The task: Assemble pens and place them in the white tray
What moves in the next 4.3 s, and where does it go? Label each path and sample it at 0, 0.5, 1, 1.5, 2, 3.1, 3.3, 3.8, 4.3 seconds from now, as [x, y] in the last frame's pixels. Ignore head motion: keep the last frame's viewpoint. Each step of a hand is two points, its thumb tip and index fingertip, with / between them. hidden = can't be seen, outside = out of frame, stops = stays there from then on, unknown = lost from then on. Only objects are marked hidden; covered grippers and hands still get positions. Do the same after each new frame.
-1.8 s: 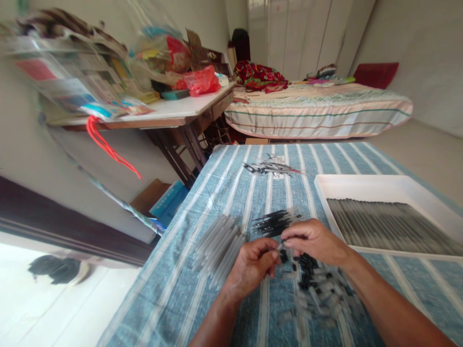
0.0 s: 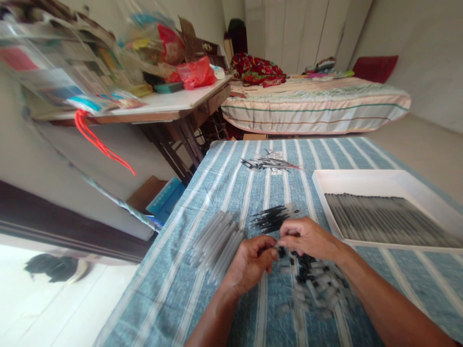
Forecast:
translucent grey pen: [273, 248] [273, 248] [273, 246] [273, 246] [256, 238] [249, 236] [250, 237] [247, 235] [247, 233]
translucent pen cap: hidden hidden hidden hidden hidden [274, 255] [273, 254] [268, 246] [268, 243]
left hand: [278, 252]/[280, 256] [276, 252]/[280, 252] [276, 251]/[278, 254] [274, 254]/[273, 258] [263, 234]/[258, 244] [245, 224]/[244, 228] stops
right hand: [277, 242]/[286, 247] [278, 239]/[288, 247] [277, 236]/[289, 246] [276, 236]/[290, 248] [284, 240]/[291, 244] [277, 259]/[281, 259] [275, 258]/[280, 257] [270, 248]/[275, 250] [271, 246]/[276, 250]

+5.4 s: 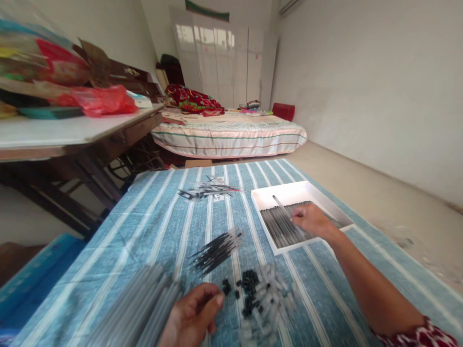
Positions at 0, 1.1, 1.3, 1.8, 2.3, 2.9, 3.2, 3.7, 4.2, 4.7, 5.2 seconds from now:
translucent grey pen: [285, 211] [297, 223] hidden hidden hidden hidden hidden hidden hidden hidden hidden
translucent grey pen: hidden hidden hidden hidden hidden [181, 299] [194, 305] [198, 299] [202, 309] [204, 288] [197, 293]
left hand: [224, 295]/[223, 303] [226, 307]/[226, 320] [215, 300]/[213, 314] [182, 312]/[184, 318] [190, 312]/[191, 317] [197, 316]/[200, 322] [198, 306]/[201, 311] [200, 303]/[202, 309] [210, 307]/[209, 311] [208, 297]/[208, 284] [203, 296]/[202, 282]
right hand: [292, 219]/[294, 224] [298, 222]/[304, 230] [269, 241]/[279, 251] [242, 260]/[243, 262] [242, 263]/[239, 266] [245, 269]/[242, 270] [247, 271]/[245, 273] [246, 258]/[244, 257] [243, 256]/[240, 260] [227, 281]/[225, 287] [244, 303]/[247, 304]

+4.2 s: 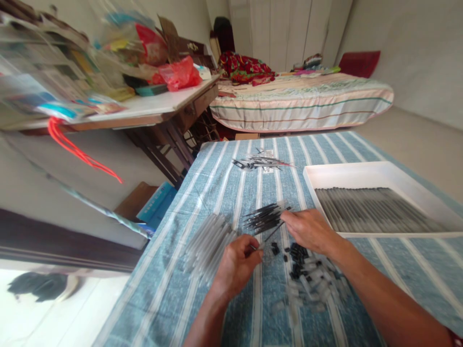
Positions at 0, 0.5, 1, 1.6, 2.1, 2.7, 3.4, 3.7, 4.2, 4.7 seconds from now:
translucent grey pen: [254, 251] [257, 236] [252, 238] [259, 247] [262, 251] [267, 255] stops
small black pen plug: hidden hidden hidden [273, 236] [274, 241] [275, 248] hidden hidden hidden hidden
left hand: [260, 252]/[259, 254] [261, 244]/[260, 235] [258, 242]/[256, 231] [268, 250]/[268, 245] [271, 256]/[274, 254] [271, 260]/[277, 265] [270, 261]/[275, 264] [271, 260]/[274, 266] [270, 259]/[275, 261] [271, 259]/[274, 260]
right hand: [291, 222]/[286, 224] [277, 238]/[275, 241] [288, 259]/[291, 261] [272, 239]/[277, 238] [271, 248]/[274, 245] [276, 253]/[279, 254] [270, 248]/[286, 260] stops

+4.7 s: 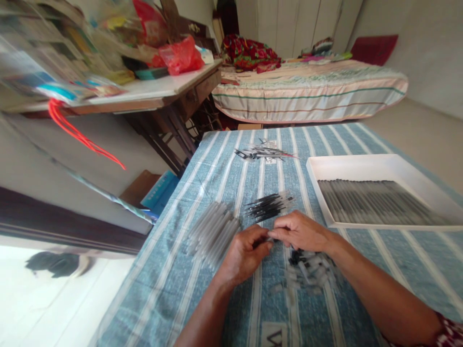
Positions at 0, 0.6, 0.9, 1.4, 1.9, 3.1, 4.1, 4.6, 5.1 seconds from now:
translucent grey pen: [265, 239] [266, 239] [252, 227] [248, 233] [244, 231] [243, 229] [243, 229] [243, 228] [246, 230]
left hand: [269, 245]/[273, 246] [271, 243]/[274, 244] [259, 229]/[255, 233] [243, 217]/[242, 221] [234, 215]/[233, 217] [232, 216]/[231, 218] [235, 216]/[233, 218] [233, 216]/[231, 217] [238, 217]/[237, 221]
right hand: [270, 235]/[284, 244] [272, 229]/[288, 242] [279, 274]/[284, 268] [279, 276]/[278, 276] [275, 254]/[278, 256] [273, 248]/[277, 249] stops

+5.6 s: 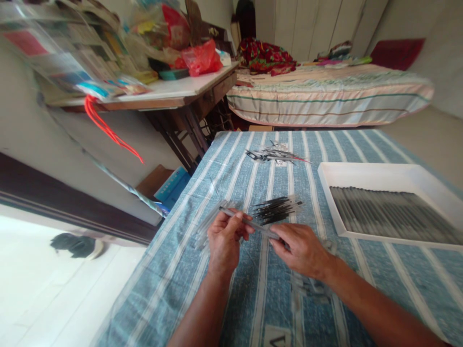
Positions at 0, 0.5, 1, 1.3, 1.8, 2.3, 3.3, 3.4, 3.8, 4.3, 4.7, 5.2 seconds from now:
translucent grey pen: [251, 225] [253, 224] [253, 223] [256, 223] [367, 189] [381, 205] hidden hidden hidden hidden hidden hidden
left hand: [244, 213]/[241, 215] [247, 215]/[244, 217] [248, 214]/[246, 218] [260, 217]/[258, 221] [279, 233]/[276, 236] [283, 237]/[280, 242] [261, 227]/[262, 231] [255, 227]/[256, 231] [247, 233]/[245, 236] [245, 235]/[243, 238] [258, 240]/[258, 244] [256, 230]/[259, 230]
right hand: [275, 238]/[271, 238] [279, 237]/[270, 236] [273, 236]/[274, 242] [266, 238]/[270, 239] [369, 202]/[372, 208] [378, 209]/[386, 218] [344, 229]/[347, 240] [323, 238]/[326, 248] [289, 240]/[291, 244] [283, 242]/[285, 243] [284, 239]/[287, 241] [289, 224]/[286, 224]

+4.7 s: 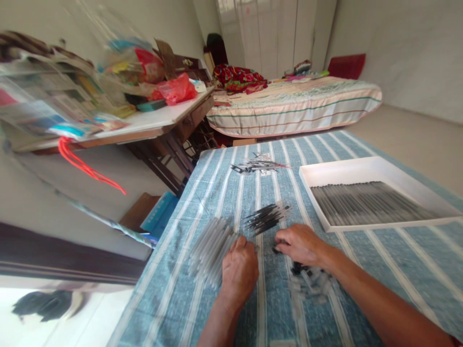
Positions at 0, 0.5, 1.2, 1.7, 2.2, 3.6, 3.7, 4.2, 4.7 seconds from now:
translucent grey pen barrel: [239, 241] [247, 240] [249, 244] [251, 249] [251, 248] [250, 241] [254, 243] [260, 246] [263, 249]
left hand: [253, 253]/[254, 257] [250, 243]/[253, 243] [253, 245]/[259, 242] [257, 249]/[263, 248] [257, 248]/[263, 247] [257, 242]/[256, 238] [262, 245]/[261, 243] [267, 249]/[268, 247] [267, 252]/[272, 251]
right hand: [278, 247]/[282, 248] [281, 231]/[279, 231] [288, 229]/[287, 231] [287, 229]/[284, 230] [289, 225]/[287, 228] [276, 241]/[275, 245] [271, 237]/[272, 238] [269, 241]/[269, 242] [271, 244]/[270, 250]

